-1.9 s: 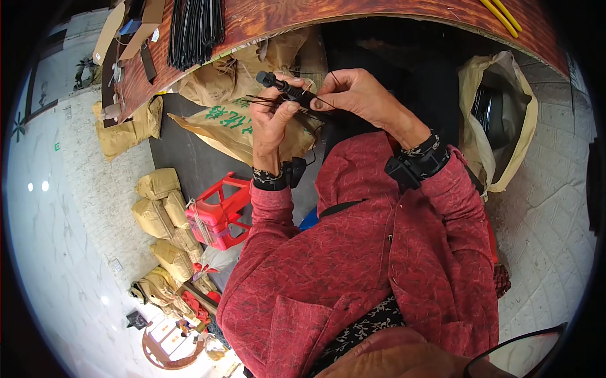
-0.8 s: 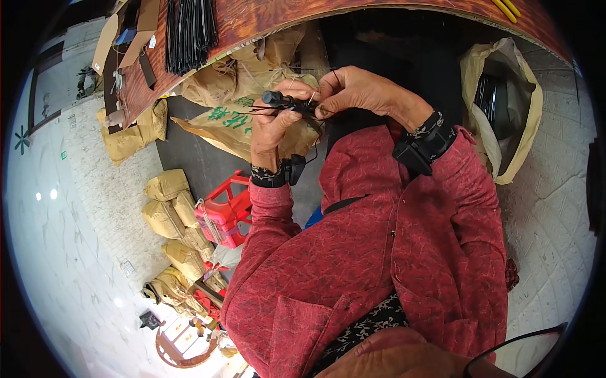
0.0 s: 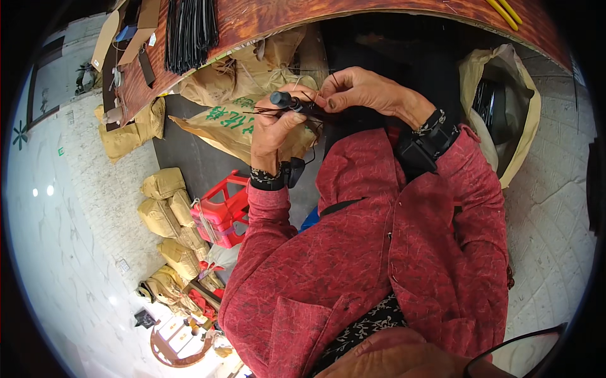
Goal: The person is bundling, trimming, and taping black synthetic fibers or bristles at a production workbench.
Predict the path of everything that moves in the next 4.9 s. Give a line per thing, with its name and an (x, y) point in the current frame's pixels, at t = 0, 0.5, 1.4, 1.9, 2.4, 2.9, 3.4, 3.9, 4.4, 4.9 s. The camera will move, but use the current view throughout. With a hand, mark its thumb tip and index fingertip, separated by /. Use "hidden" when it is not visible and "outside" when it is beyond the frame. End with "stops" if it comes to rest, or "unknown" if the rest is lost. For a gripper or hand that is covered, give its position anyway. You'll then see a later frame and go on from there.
black umbrella shaft with ribs: (303, 106) (299, 106) (292, 78) (296, 93) (301, 94) (303, 92) (297, 91) (303, 92) (307, 91) (310, 100)
left hand: (304, 119)/(309, 95) (300, 117)/(298, 91) (293, 93)/(279, 74) (287, 109)/(278, 84) (293, 105)/(287, 87) (296, 105)/(284, 80) (289, 108)/(275, 81) (292, 108)/(279, 80) (298, 106)/(285, 78) (309, 115)/(291, 76)
right hand: (326, 111)/(326, 107) (318, 109)/(327, 101) (315, 91)/(314, 87) (308, 108)/(305, 98) (312, 106)/(310, 99) (317, 108)/(313, 98) (308, 105)/(302, 94) (313, 104)/(306, 95) (317, 104)/(310, 97) (319, 108)/(310, 105)

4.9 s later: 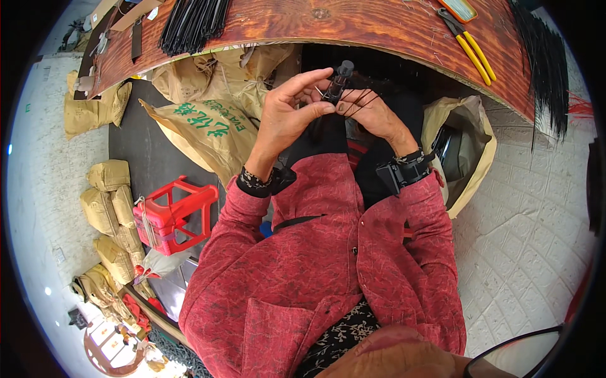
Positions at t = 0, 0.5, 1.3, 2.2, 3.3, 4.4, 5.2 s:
black umbrella shaft with ribs: (331, 95) (315, 91) (307, 89) (305, 87) (286, 89) (297, 77) (307, 80)
left hand: (331, 107)/(326, 68) (322, 103)/(314, 77) (308, 99)/(303, 73) (300, 97)/(292, 72) (296, 98)/(302, 85) (310, 80)/(309, 71) (318, 81)/(320, 72)
right hand: (334, 106)/(324, 102) (342, 95)/(309, 92) (309, 108)/(299, 93) (306, 102)/(291, 99) (299, 108)/(290, 91) (306, 107)/(300, 101) (328, 71)/(324, 66)

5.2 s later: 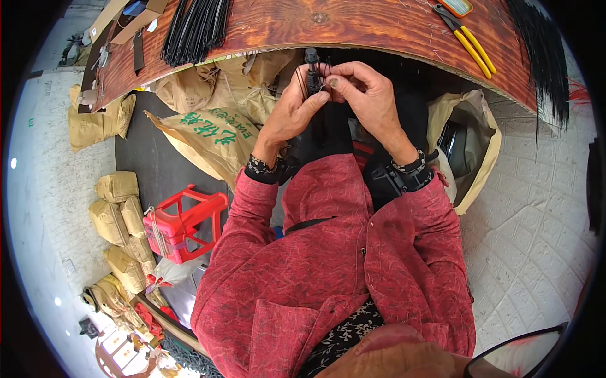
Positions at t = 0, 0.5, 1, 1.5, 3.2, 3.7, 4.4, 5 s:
black umbrella shaft with ribs: (314, 87) (315, 84) (335, 76) (307, 76) (298, 94) (293, 83) (287, 67) (299, 74)
yellow-handled cutting pliers: (465, 38) (465, 38) (465, 38) (453, 27) (351, 111) (345, 106) (327, 94) (351, 94)
left hand: (326, 87)/(326, 78) (328, 87)/(327, 76) (347, 83)/(343, 75) (317, 79)/(322, 78) (303, 98)/(320, 84) (295, 87)/(314, 82) (286, 71)/(310, 69) (305, 81)/(318, 70)
right hand: (335, 78)/(331, 72) (328, 93)/(330, 73) (356, 82)/(353, 74) (447, 41)/(456, 34) (350, 127)/(343, 126) (337, 114)/(348, 112) (318, 100)/(325, 107) (351, 106)/(366, 96)

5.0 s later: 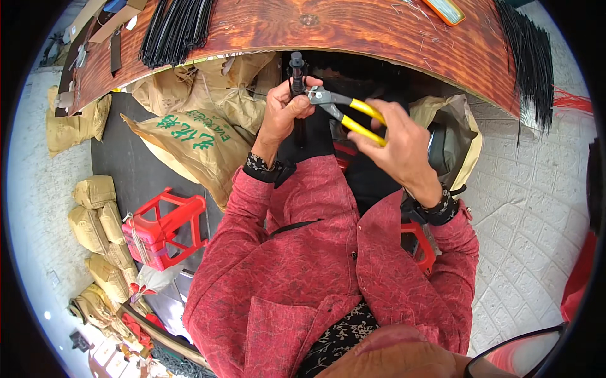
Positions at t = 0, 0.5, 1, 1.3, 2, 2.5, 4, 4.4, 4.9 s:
black umbrella shaft with ribs: (298, 90) (294, 101) (293, 106) (299, 103) (305, 109) (313, 111) (280, 78) (82, 20) outside
yellow-handled cutting pliers: (350, 112) (347, 118) (345, 123) (343, 124) (349, 134) (352, 136) (457, 67) (457, 51) (453, 46)
left hand: (307, 99)/(317, 84) (300, 110)/(317, 94) (298, 116)/(318, 100) (301, 114)/(320, 98) (307, 117)/(328, 103) (315, 121)/(334, 107) (264, 137)/(276, 109) (84, 41)/(81, 38) outside/(118, 2)
right hand: (354, 128)/(370, 117) (357, 148)/(368, 134) (357, 156)/(366, 140) (355, 161)/(356, 148) (362, 168)/(339, 144) (359, 155)/(344, 156) (482, 91)/(492, 71) (491, 58)/(499, 35) (467, 4)/outside

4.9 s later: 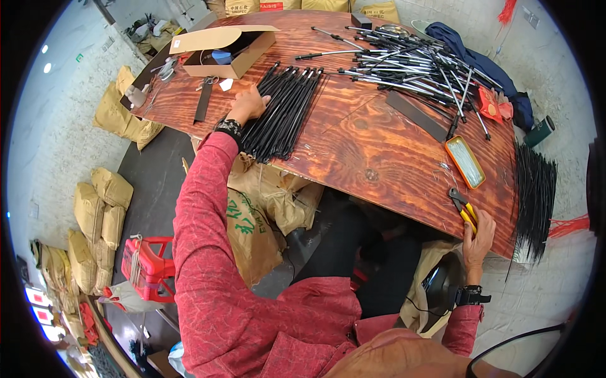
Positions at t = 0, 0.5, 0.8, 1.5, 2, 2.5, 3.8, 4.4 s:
black umbrella shaft with ribs: (258, 87) (282, 89) hidden hidden hidden hidden hidden hidden
left hand: (267, 96)/(255, 89) (295, 91)/(290, 76) (464, 206)/(476, 178) (510, 207)/(513, 202) (509, 201)/(511, 196) (508, 204)/(511, 200) (512, 201)/(514, 198) (513, 198)/(515, 195)
right hand: (470, 222)/(479, 208) (499, 241)/(508, 227) (533, 241)/(537, 234) (562, 206)/(564, 206) (566, 200)/(567, 201) (560, 198)/(563, 201) stops

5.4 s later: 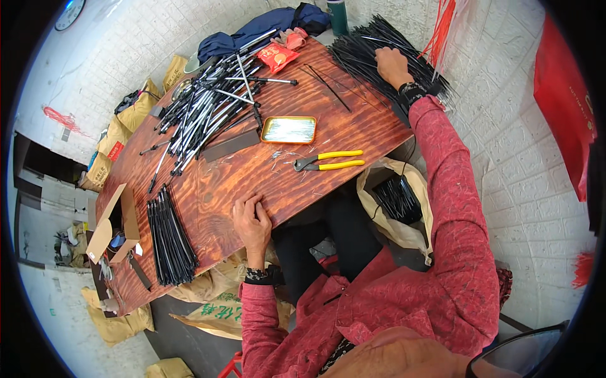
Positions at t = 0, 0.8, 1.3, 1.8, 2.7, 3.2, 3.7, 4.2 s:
bunch of thin black ribs: hidden (351, 77) (335, 92) (327, 100) (340, 70) (336, 100) (281, 304) (278, 288)
right hand: (372, 61)/(379, 56) (340, 85)/(339, 79) (332, 94)/(330, 84) (320, 101)/(324, 96) (305, 18)/(306, 23) (325, 111)/(321, 105) (293, 314)/(297, 311) (433, 172)/(437, 167)

